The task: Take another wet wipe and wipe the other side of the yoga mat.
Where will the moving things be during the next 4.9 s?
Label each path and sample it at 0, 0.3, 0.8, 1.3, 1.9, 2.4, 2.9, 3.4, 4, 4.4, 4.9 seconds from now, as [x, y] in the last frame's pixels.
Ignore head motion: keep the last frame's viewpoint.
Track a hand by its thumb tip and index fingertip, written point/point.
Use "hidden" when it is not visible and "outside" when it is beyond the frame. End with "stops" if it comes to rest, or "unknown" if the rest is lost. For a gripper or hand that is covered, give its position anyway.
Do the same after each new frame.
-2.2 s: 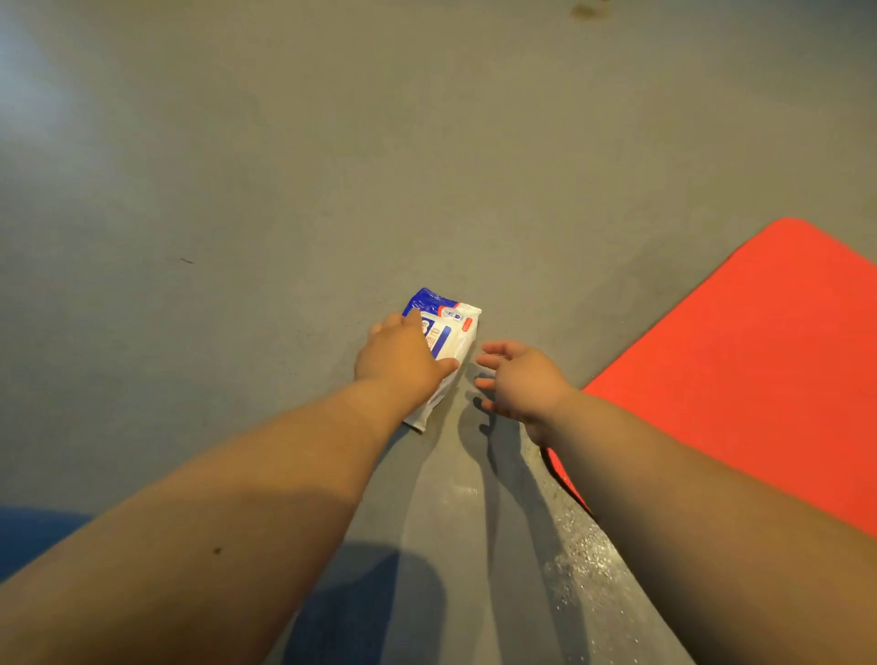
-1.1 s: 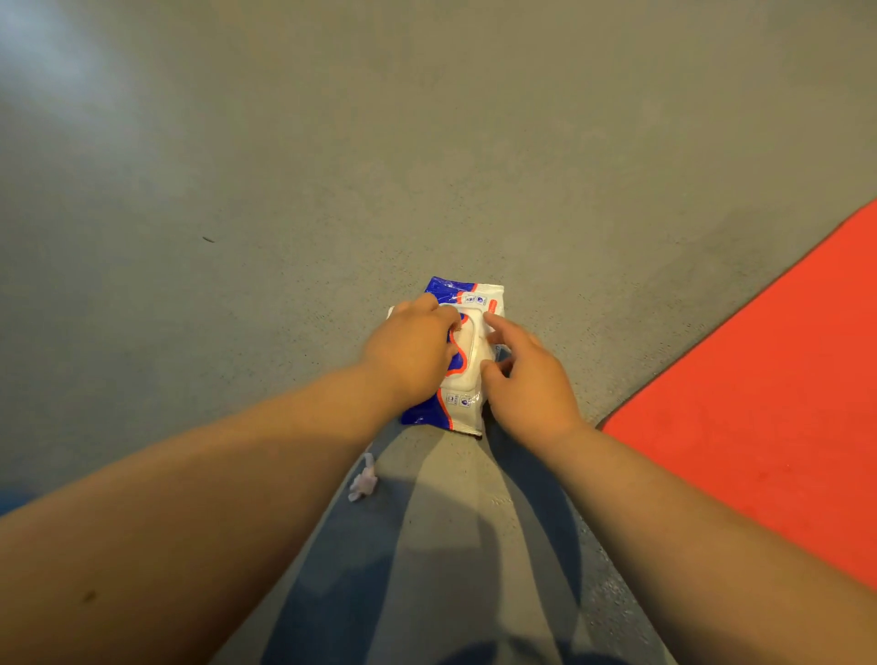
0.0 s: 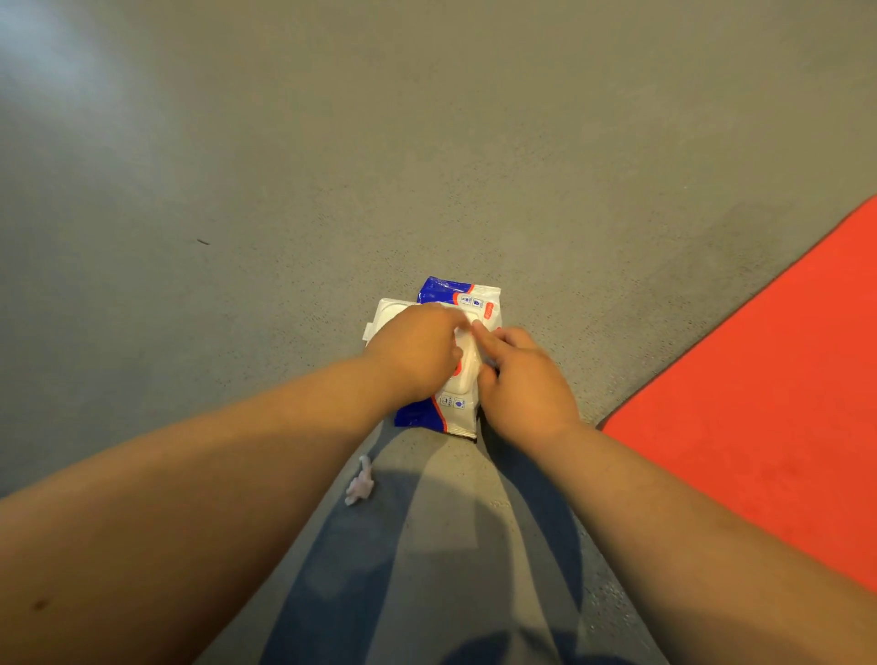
blue and white wet wipe pack: [452, 358] [450, 357] [449, 358] [449, 362] [447, 362] [447, 361] [448, 364] [455, 388] stops
white wet wipe: hidden hidden hidden [444, 369] [485, 308] [498, 340] [543, 342] outside [779, 358] [766, 395] [631, 442]
left hand: [456, 342]/[466, 314] [452, 342]/[447, 346] [454, 349]/[442, 332] [441, 311]/[426, 303] [438, 346]/[433, 333] [428, 321]/[348, 281] [505, 298]/[507, 332] [869, 352]/outside [740, 269]/[770, 264] [666, 311]/[667, 298] [582, 403]/[636, 347]
right hand: [478, 359]/[470, 318] [478, 353]/[469, 320] [478, 364]/[470, 320] [470, 349]/[474, 317] [476, 320]/[486, 304] [492, 337]/[495, 330] [540, 360]/[563, 340] unknown

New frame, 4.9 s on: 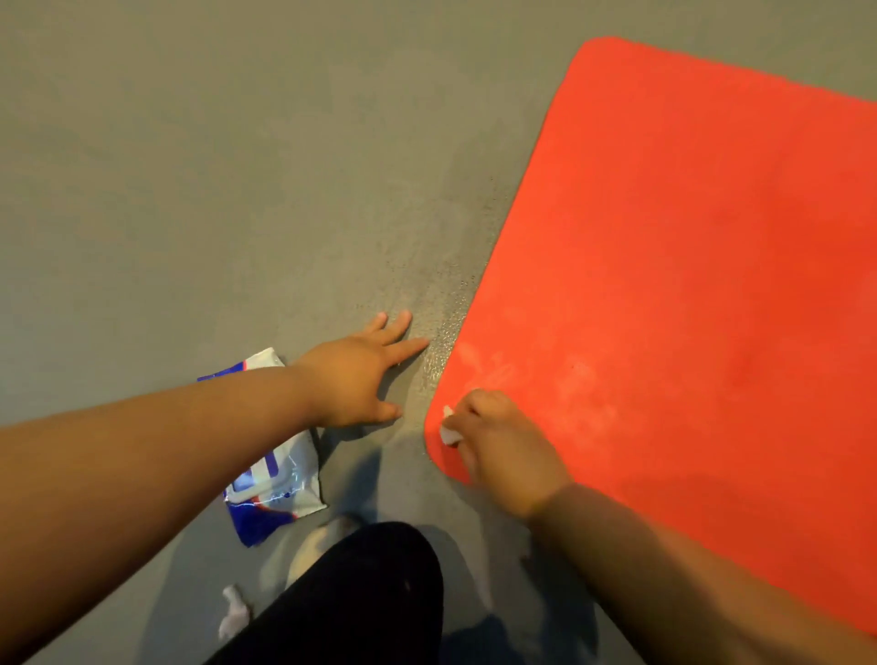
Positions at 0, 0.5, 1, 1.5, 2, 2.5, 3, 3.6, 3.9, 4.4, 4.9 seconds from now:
white wet wipe: [451, 428] [452, 371] [492, 316] [519, 300] [546, 321] [559, 395] [483, 451] [515, 478] [558, 490] [588, 490] [542, 449]
left hand: [404, 410]/[429, 330] [396, 405]/[431, 327] [389, 414]/[432, 323] [417, 396]/[448, 316] [433, 438]/[467, 351] [432, 450]/[467, 356] [437, 443]/[466, 361] [438, 429]/[471, 379] [435, 440]/[472, 378] [447, 435]/[473, 383] [485, 414]/[528, 320]
right hand: [461, 449]/[451, 450] [459, 371]/[455, 375] [493, 307]/[493, 304] [531, 297]/[523, 294] [557, 320]/[552, 318] [567, 404]/[561, 389] [498, 457]/[494, 448] [528, 479]/[524, 472] [574, 501]/[564, 488] [598, 502]/[588, 497] [556, 468]/[541, 463]

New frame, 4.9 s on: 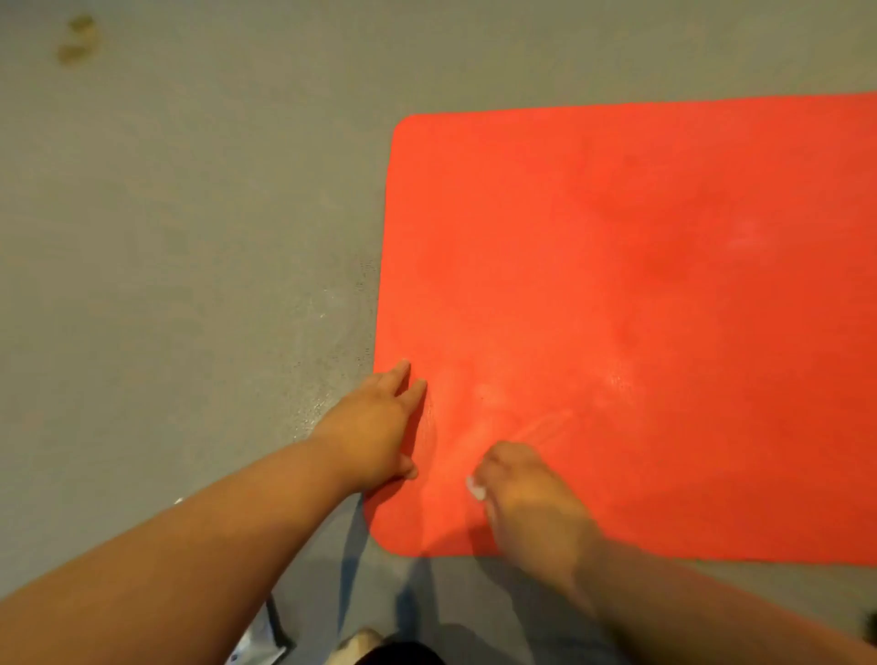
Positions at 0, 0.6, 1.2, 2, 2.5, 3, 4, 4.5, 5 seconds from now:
white wet wipe: [477, 487] [453, 426] [524, 350] [536, 410] [629, 439] [687, 508] [662, 437] [653, 385] [665, 488]
left hand: [415, 475]/[424, 370] [413, 465]/[421, 363] [408, 462]/[416, 361] [437, 492]/[452, 376] [460, 520]/[503, 404] [459, 522]/[502, 405] [459, 520]/[507, 402] [477, 471]/[488, 381] [494, 509]/[538, 425]
right hand: [495, 500]/[481, 501] [462, 426]/[460, 434] [541, 354]/[527, 350] [549, 410]/[538, 410] [649, 450]/[635, 444] [698, 509]/[697, 521] [680, 444]/[674, 439] [664, 392]/[660, 393] [681, 497]/[678, 501]

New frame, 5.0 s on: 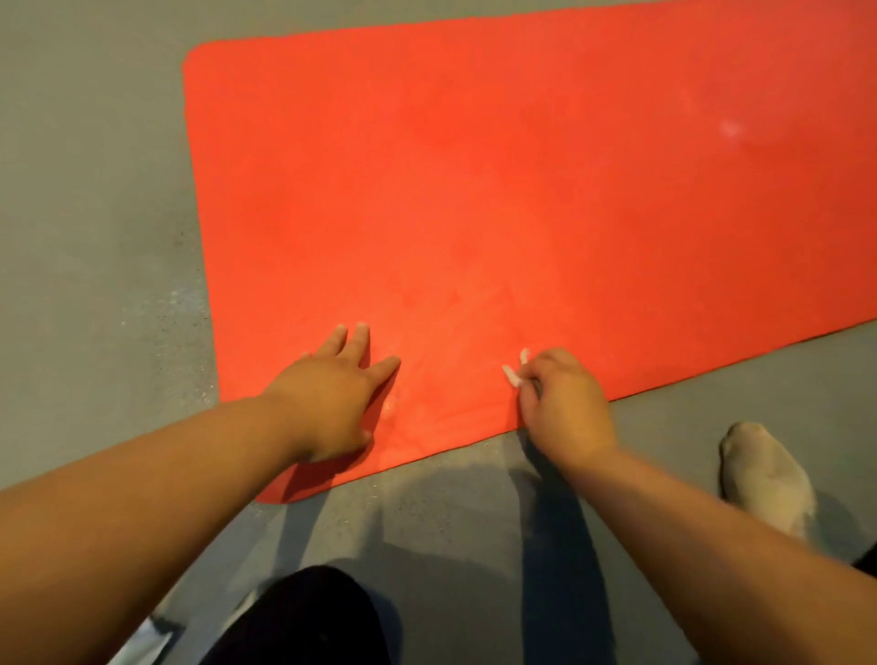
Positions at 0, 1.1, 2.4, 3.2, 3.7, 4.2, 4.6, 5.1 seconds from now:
white wet wipe: [517, 372] [518, 407] [430, 312] [374, 302] [423, 293] [413, 233] [416, 250] [420, 271]
left hand: [372, 433]/[400, 346] [388, 469]/[375, 372] [375, 346]/[346, 290] [357, 335]/[321, 273] [425, 339]/[425, 319] [414, 228]/[400, 242] [435, 239]/[430, 241] [412, 299]/[412, 300]
right hand: [529, 374]/[529, 379] [537, 410]/[523, 413] [445, 302]/[445, 314] [388, 301]/[385, 310] [503, 281]/[482, 273] [498, 304]/[486, 264] [499, 316]/[487, 266] [464, 319]/[485, 266]

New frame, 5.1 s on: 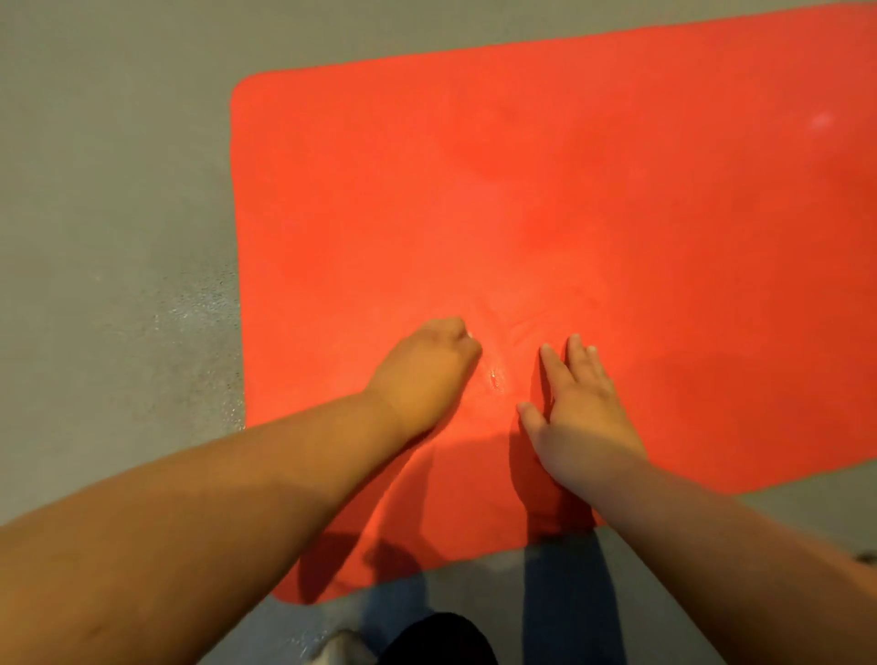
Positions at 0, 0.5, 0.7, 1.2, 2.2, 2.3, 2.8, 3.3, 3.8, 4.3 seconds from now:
white wet wipe: [471, 336] [463, 391] [417, 315] [369, 302] [278, 318] [268, 298] [263, 298] [276, 297] [264, 296] [312, 297]
left hand: [461, 367]/[461, 367] [457, 417]/[458, 414] [409, 319]/[404, 318] [358, 305]/[356, 304] [266, 327]/[272, 327] [255, 305]/[264, 305] [260, 298]/[261, 307] [270, 298]/[277, 313] [257, 299]/[266, 318] [297, 311]/[319, 311]
right hand: [519, 396]/[545, 333] [488, 416]/[517, 345] [466, 431]/[504, 346] [440, 452]/[477, 347] [396, 397]/[380, 271] [399, 388]/[386, 261] [424, 374]/[404, 255] [402, 360]/[384, 241] [407, 354]/[375, 232] [403, 356]/[373, 230]

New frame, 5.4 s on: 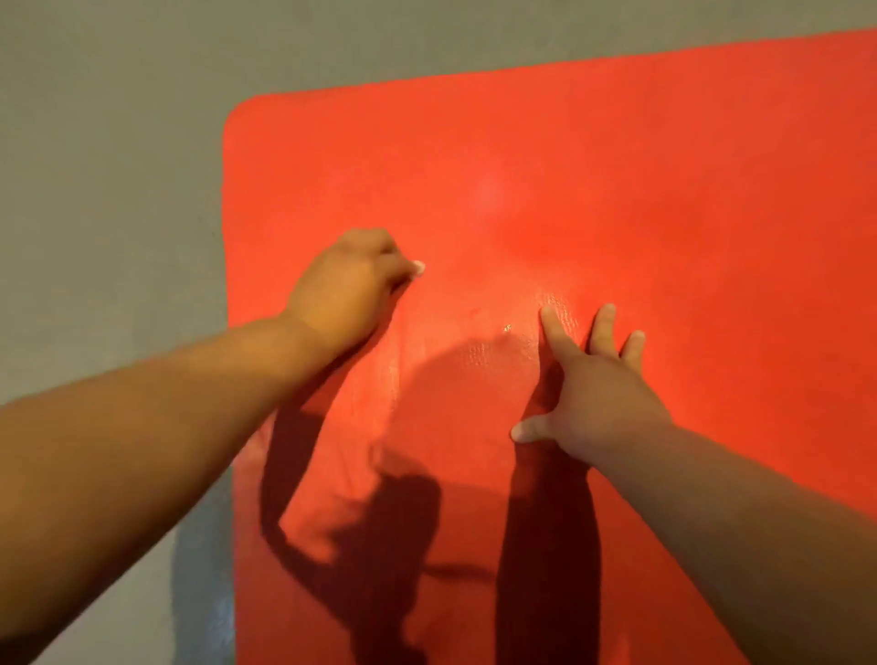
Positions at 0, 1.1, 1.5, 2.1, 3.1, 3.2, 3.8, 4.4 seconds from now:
white wet wipe: [417, 269] [481, 247] [544, 303] [553, 222] [632, 244] [667, 356] [676, 535] [636, 533]
left hand: [416, 275]/[412, 274] [482, 243]/[471, 248] [547, 305]/[523, 310] [544, 226]/[534, 237] [629, 246]/[610, 257] [662, 366]/[655, 365] [676, 553]/[655, 543] [640, 548]/[598, 530]
right hand: [509, 434]/[543, 299] [651, 452]/[612, 315] [664, 433]/[669, 285] [682, 409]/[701, 268] [678, 412]/[701, 271] [684, 413]/[704, 273] [717, 515]/[709, 400] [713, 553]/[711, 428]

